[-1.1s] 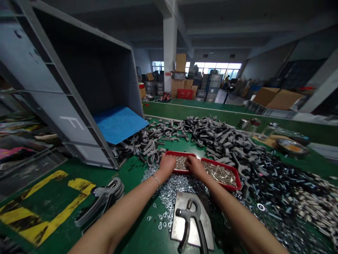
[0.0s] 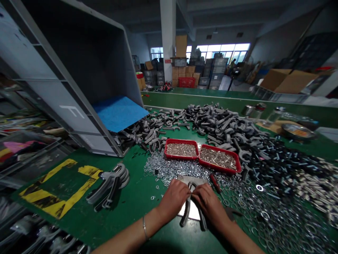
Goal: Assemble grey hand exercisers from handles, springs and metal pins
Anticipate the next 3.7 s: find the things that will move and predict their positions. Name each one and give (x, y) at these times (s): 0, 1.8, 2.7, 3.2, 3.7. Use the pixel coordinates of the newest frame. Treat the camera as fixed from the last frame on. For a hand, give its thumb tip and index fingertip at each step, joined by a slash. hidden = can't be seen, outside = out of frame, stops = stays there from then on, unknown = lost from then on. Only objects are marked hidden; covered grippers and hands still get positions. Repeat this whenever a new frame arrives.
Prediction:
wooden-handled claw hammer: (232, 217) (223, 200) (212, 201) (223, 196) (225, 195)
left hand: (191, 194)/(191, 195) (175, 150)/(174, 147) (193, 178)/(193, 183) (196, 179)/(195, 183) (197, 185)/(195, 186)
right hand: (194, 195)/(193, 197) (224, 222)/(220, 222) (215, 211)/(214, 224) (225, 206)/(220, 217) (225, 206)/(221, 216)

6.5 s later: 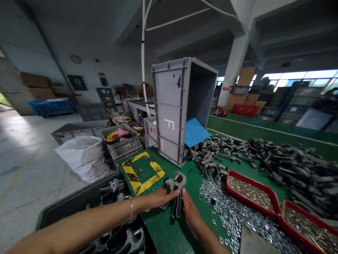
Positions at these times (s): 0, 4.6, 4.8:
grey plastic handle piece: hidden (215, 223) (244, 243)
left hand: (179, 191)/(173, 190) (218, 224)/(222, 228) (259, 252)/(254, 249)

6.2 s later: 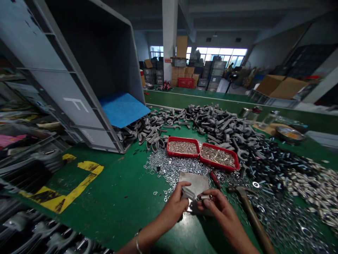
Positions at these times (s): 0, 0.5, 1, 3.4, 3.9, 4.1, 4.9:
grey plastic handle piece: (189, 193) (195, 223) (191, 194) hidden hidden hidden (191, 205)
metal spring: (205, 198) (198, 208) (190, 181) hidden hidden hidden (191, 195)
left hand: (188, 202)/(189, 186) (202, 236)/(203, 224) (196, 186)/(194, 191) unknown
right hand: (206, 199)/(204, 194) (201, 205)/(198, 205) (234, 202)/(233, 206) unknown

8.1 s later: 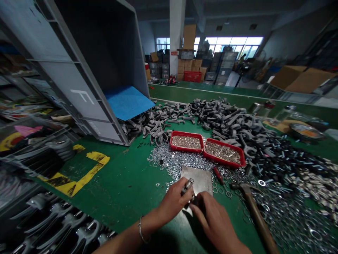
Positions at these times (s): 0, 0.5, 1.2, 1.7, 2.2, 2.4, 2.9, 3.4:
grey plastic handle piece: (185, 192) (195, 190) (199, 195) (200, 190) (205, 197) (204, 193) (202, 187) (202, 188)
metal spring: (189, 183) (197, 185) (201, 193) (199, 181) (204, 191) (200, 179) (200, 178) (200, 180)
black-knobbed adjusting screw: (195, 200) (203, 197) (205, 199) (208, 196) (209, 202) (209, 196) (208, 194) (207, 197)
left hand: (192, 189)/(191, 193) (201, 185)/(203, 184) (202, 189)/(204, 190) (201, 186)/(203, 185) (207, 190)/(208, 192) (206, 183)/(205, 184) (204, 183)/(204, 182) (203, 182)/(204, 181)
right hand: (192, 205)/(193, 209) (205, 192)/(198, 208) (206, 194)/(203, 203) (206, 198)/(204, 206) (213, 196)/(203, 212) (211, 201)/(206, 192) (211, 195)/(208, 198) (210, 197)/(205, 204)

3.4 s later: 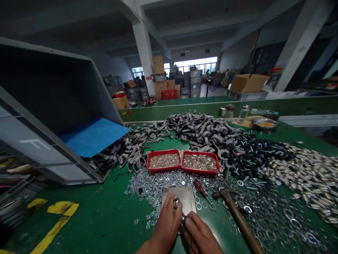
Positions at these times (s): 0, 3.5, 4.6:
wooden-handled claw hammer: (237, 215) hidden (206, 203)
grey plastic handle piece: (178, 211) (178, 203) (177, 199)
metal spring: (176, 202) (184, 194) (183, 192)
left hand: (179, 203)/(181, 201) (186, 162)/(187, 160) (180, 212)/(174, 180)

